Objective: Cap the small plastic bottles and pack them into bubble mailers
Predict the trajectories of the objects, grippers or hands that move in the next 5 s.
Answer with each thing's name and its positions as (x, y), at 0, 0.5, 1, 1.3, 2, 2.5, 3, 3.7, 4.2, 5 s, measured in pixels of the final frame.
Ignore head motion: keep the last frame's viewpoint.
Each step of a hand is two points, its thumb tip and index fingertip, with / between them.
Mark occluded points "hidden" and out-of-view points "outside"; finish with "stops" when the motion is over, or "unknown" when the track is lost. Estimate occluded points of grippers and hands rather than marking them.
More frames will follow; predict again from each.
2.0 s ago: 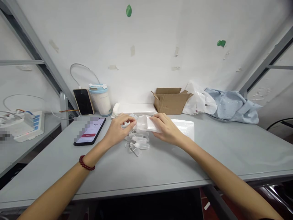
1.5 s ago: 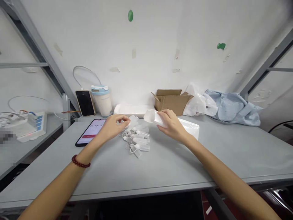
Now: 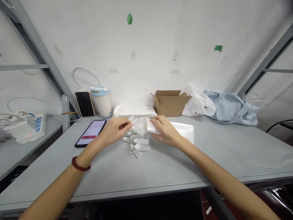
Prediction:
white bubble mailer: (168, 130) (167, 130) (173, 124) (173, 124) (178, 119) (172, 138) (163, 138) (152, 138) (159, 136) (159, 132)
left hand: (132, 124)/(131, 129) (134, 125)/(134, 129) (137, 128)/(141, 126) (143, 145)/(150, 139) (143, 137)/(145, 132) (142, 135)/(144, 130) (142, 136)/(144, 130) (149, 145)/(148, 121) (147, 139)/(146, 136) (142, 132)/(142, 133)
right hand: (154, 131)/(149, 122) (152, 133)/(147, 123) (158, 125)/(155, 114) (159, 124)/(156, 114) (173, 128)/(184, 111) (176, 143)/(179, 135) unknown

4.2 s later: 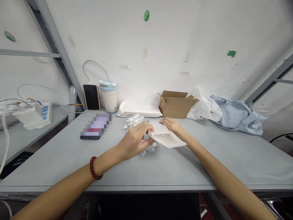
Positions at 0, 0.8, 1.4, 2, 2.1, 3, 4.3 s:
white bubble mailer: (165, 135) (166, 131) (167, 127) (170, 119) (169, 122) (176, 118) (174, 123)
left hand: (155, 137)/(154, 134) (151, 129)/(151, 130) (148, 127)/(147, 128) (144, 127)/(148, 125) (146, 131)/(153, 129) (150, 132)/(153, 124) (136, 111)/(138, 111)
right hand: (164, 128)/(159, 124) (163, 131)/(159, 124) (164, 126)/(159, 121) (167, 125)/(164, 125) (164, 127)/(162, 127) (183, 120)/(172, 118) (177, 132)/(174, 125)

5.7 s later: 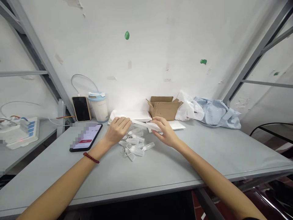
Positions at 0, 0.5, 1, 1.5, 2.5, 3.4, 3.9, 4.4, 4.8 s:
white bubble mailer: (136, 123) (143, 113) (133, 125) (137, 124) (157, 130) (164, 129) (161, 131) (161, 130) (163, 127)
small clear plastic bottle: (149, 146) (149, 146) (149, 146) (149, 146) (149, 146) (140, 130) hidden hidden hidden
small clear plastic bottle: hidden hidden hidden hidden hidden hidden (139, 155) (139, 155) (145, 153)
left hand: (128, 123)/(132, 124) (118, 113)/(117, 111) (116, 117)/(116, 116) (123, 116)/(123, 116) (139, 128)/(135, 138) (143, 137)/(143, 134) (135, 132)/(135, 130) (140, 135)/(143, 133) (142, 156)/(149, 156)
right hand: (154, 130)/(151, 123) (166, 124)/(157, 122) (152, 138)/(145, 130) (148, 151)/(143, 127) (154, 135)/(151, 122) (157, 133)/(154, 124) (155, 137)/(150, 126) (154, 136)/(151, 126) (156, 131)/(155, 121)

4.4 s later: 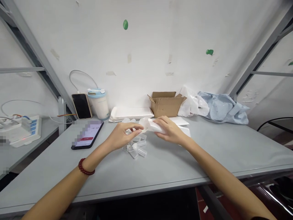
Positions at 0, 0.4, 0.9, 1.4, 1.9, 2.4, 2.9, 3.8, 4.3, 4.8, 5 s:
white bubble mailer: (164, 127) (166, 124) (167, 125) (166, 130) (158, 133) (167, 122) (160, 125) (159, 126) (159, 135) (157, 137) (156, 138)
small clear plastic bottle: (141, 153) (148, 151) (138, 121) (139, 127) hidden hidden hidden hidden hidden hidden hidden
small clear plastic bottle: hidden hidden hidden hidden hidden (141, 142) (132, 125) (138, 126) hidden hidden hidden
left hand: (142, 132)/(145, 130) (145, 154)/(152, 153) (133, 121)/(131, 118) (140, 128)/(139, 122) (144, 129)/(141, 132) (134, 153)/(141, 152) (128, 125)/(130, 119) (135, 129)/(135, 123) (143, 137)/(145, 136) (143, 139)/(143, 128) (141, 145)/(148, 135)
right hand: (156, 132)/(153, 123) (158, 128)/(157, 117) (157, 129)/(155, 118) (156, 134)/(151, 122) (152, 137)/(146, 123) (164, 126)/(159, 111) (160, 129)/(163, 114) (158, 130)/(156, 119) (155, 139)/(148, 129) (156, 142)/(147, 133) (155, 143)/(147, 135)

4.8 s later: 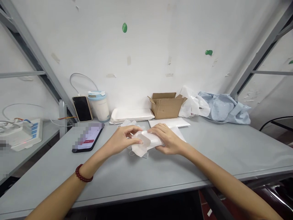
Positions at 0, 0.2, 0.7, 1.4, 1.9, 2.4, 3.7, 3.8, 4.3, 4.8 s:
white bubble mailer: (158, 139) (155, 139) (155, 142) (153, 137) hidden hidden (173, 122) stops
left hand: (144, 142)/(144, 130) (143, 148)/(149, 137) (147, 145)/(144, 143) (143, 134)/(141, 138) (146, 147)/(151, 140) (148, 141)/(152, 128) (148, 121)/(149, 121) (143, 118)/(145, 116) (135, 118)/(137, 117) (134, 112)/(135, 114)
right hand: (157, 144)/(148, 135) (156, 145)/(148, 137) (153, 150)/(144, 143) (153, 141)/(143, 136) (162, 133)/(151, 128) (161, 136)/(153, 137) (164, 127)/(159, 122) (164, 128)/(158, 122) (159, 134)/(156, 122) (158, 133)/(161, 117)

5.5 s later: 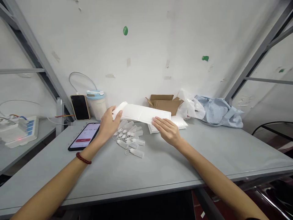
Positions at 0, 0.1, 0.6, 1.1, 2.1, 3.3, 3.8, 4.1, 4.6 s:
white bubble mailer: (143, 114) (141, 114) (154, 130) (155, 133) (162, 125) (157, 130) (165, 123) (163, 125) (160, 128)
small clear plastic bottle: (137, 153) (137, 153) (137, 153) (137, 153) (129, 128) hidden hidden hidden hidden
left hand: (121, 112)/(117, 106) (120, 112)/(117, 109) (134, 137)/(137, 133) (136, 131)/(136, 140) (132, 131)/(131, 125) (134, 130)/(139, 131) (132, 135)/(131, 131) (129, 136)/(130, 131) (128, 129)/(131, 126)
right hand: (159, 126)/(151, 124) (158, 127)/(150, 125) (146, 140)/(148, 119) (149, 142)/(146, 123) (156, 128)/(155, 119) (151, 135)/(149, 124) (160, 123)/(161, 115) (155, 127)/(155, 119) (153, 131)/(152, 122)

